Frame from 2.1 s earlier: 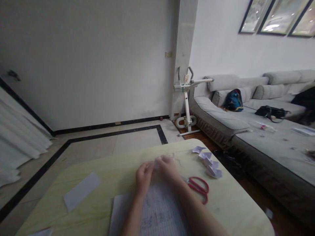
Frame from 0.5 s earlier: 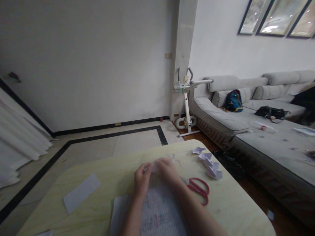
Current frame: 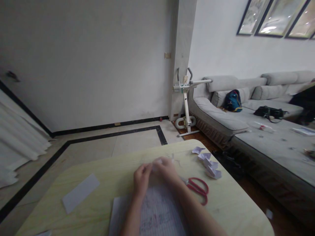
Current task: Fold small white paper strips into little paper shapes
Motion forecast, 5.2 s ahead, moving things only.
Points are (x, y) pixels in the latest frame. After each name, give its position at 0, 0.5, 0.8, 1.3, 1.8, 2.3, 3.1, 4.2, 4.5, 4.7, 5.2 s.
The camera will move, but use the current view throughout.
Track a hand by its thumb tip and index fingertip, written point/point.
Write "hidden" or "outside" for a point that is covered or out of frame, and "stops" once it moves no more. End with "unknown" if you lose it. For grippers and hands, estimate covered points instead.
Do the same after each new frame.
left hand: (152, 164)/(153, 166) (151, 164)/(154, 166) (152, 164)/(154, 165) (151, 164)/(154, 169) (151, 164)/(151, 161) (152, 164)/(152, 161) (154, 165)/(155, 165) (152, 163)/(151, 162) (152, 164)/(151, 162) (150, 164)/(150, 163) (149, 163)/(149, 160)
right hand: (156, 162)/(154, 164) (157, 160)/(156, 163) (157, 160)/(155, 165) (159, 157)/(157, 163) (156, 161)/(153, 163) (156, 160)/(154, 162) (157, 159)/(158, 166) (155, 162)/(154, 167) (154, 161)/(152, 164) (153, 163)/(152, 157) (153, 165)/(151, 157)

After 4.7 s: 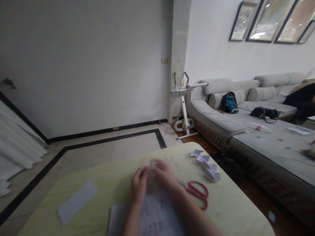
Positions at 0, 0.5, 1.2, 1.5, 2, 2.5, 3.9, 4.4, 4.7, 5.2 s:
small folded white paper piece: (152, 167) (148, 168) (150, 167) (150, 167) (151, 166) (151, 165) (151, 175) (150, 174) (152, 175) (153, 175)
left hand: (149, 168)/(149, 168) (147, 168)/(148, 165) (148, 167)/(149, 164) (148, 167)/(150, 164) (148, 168)/(150, 166) (148, 168)/(150, 166) (153, 171)/(154, 169) (150, 171)/(153, 168) (151, 171)/(155, 169) (153, 174)/(154, 174)
right hand: (152, 168)/(151, 162) (151, 170)/(150, 162) (152, 169)/(150, 162) (153, 169)/(150, 162) (152, 169)/(149, 163) (152, 171)/(149, 160) (154, 170)/(149, 167) (152, 170)/(151, 176) (154, 168)/(153, 174) (154, 170)/(150, 175)

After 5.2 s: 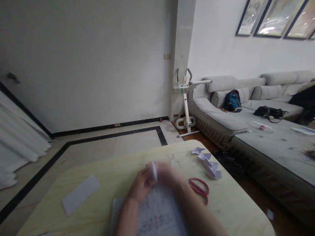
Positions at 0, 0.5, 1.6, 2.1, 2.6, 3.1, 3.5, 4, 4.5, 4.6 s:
small folded white paper piece: (154, 171) (154, 170) (152, 167) (152, 165) (152, 166) (153, 165) (152, 165) (155, 164) stops
left hand: (154, 170)/(155, 170) (150, 168)/(150, 172) (148, 167)/(145, 176) (148, 166)/(146, 172) (149, 166)/(150, 172) (152, 167)/(151, 162) (153, 167)/(151, 162) (153, 168)/(153, 169) stops
right hand: (155, 167)/(151, 171) (154, 167)/(152, 173) (154, 165)/(153, 169) (154, 170)/(151, 159) (154, 164)/(151, 165) (155, 162)/(153, 164) (154, 163)/(152, 165) (157, 161)/(155, 161) stops

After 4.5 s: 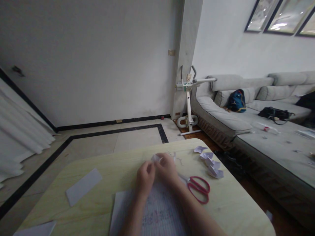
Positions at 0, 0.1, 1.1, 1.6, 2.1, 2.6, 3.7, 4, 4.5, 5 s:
left hand: (153, 164)/(155, 165) (154, 164)/(155, 165) (155, 165)/(156, 164) (154, 165)/(156, 164) (153, 162)/(152, 158) (151, 161)/(150, 160) (154, 162)/(153, 163) (149, 160)/(151, 166) (150, 161)/(152, 167) (155, 162)/(153, 158)

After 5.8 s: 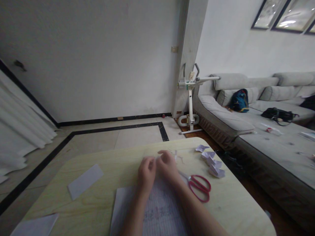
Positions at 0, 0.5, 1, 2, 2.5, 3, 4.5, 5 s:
left hand: (155, 161)/(156, 159) (155, 159)/(155, 157) (154, 159)/(153, 157) (152, 158)/(154, 159) (154, 159)/(156, 160) (155, 159)/(156, 158) (156, 160)/(156, 159) (154, 159)/(149, 152)
right hand: (160, 159)/(159, 154) (160, 160)/(158, 154) (159, 157)/(157, 158) (156, 159)/(157, 162) (159, 156)/(159, 158) (159, 157)/(158, 160) (161, 155)/(161, 158) (160, 156)/(158, 158)

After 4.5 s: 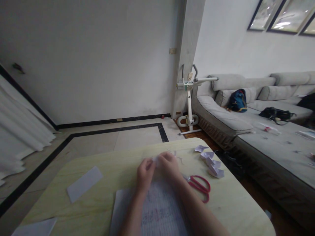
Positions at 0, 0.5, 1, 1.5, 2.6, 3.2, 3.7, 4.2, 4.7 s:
left hand: (155, 161)/(155, 160) (153, 160)/(148, 153) (156, 161)/(155, 154) (156, 161)/(153, 155) (150, 159)/(152, 160) (154, 161)/(155, 163) (157, 162)/(157, 167) (154, 161)/(155, 164) (153, 160)/(154, 164)
right hand: (160, 156)/(160, 159) (159, 157)/(157, 159) (159, 159)/(157, 160) (157, 159)/(156, 160) (160, 156)/(158, 156) (157, 159)/(156, 161) (158, 159)/(158, 161) (158, 158)/(157, 162) (157, 158)/(157, 165)

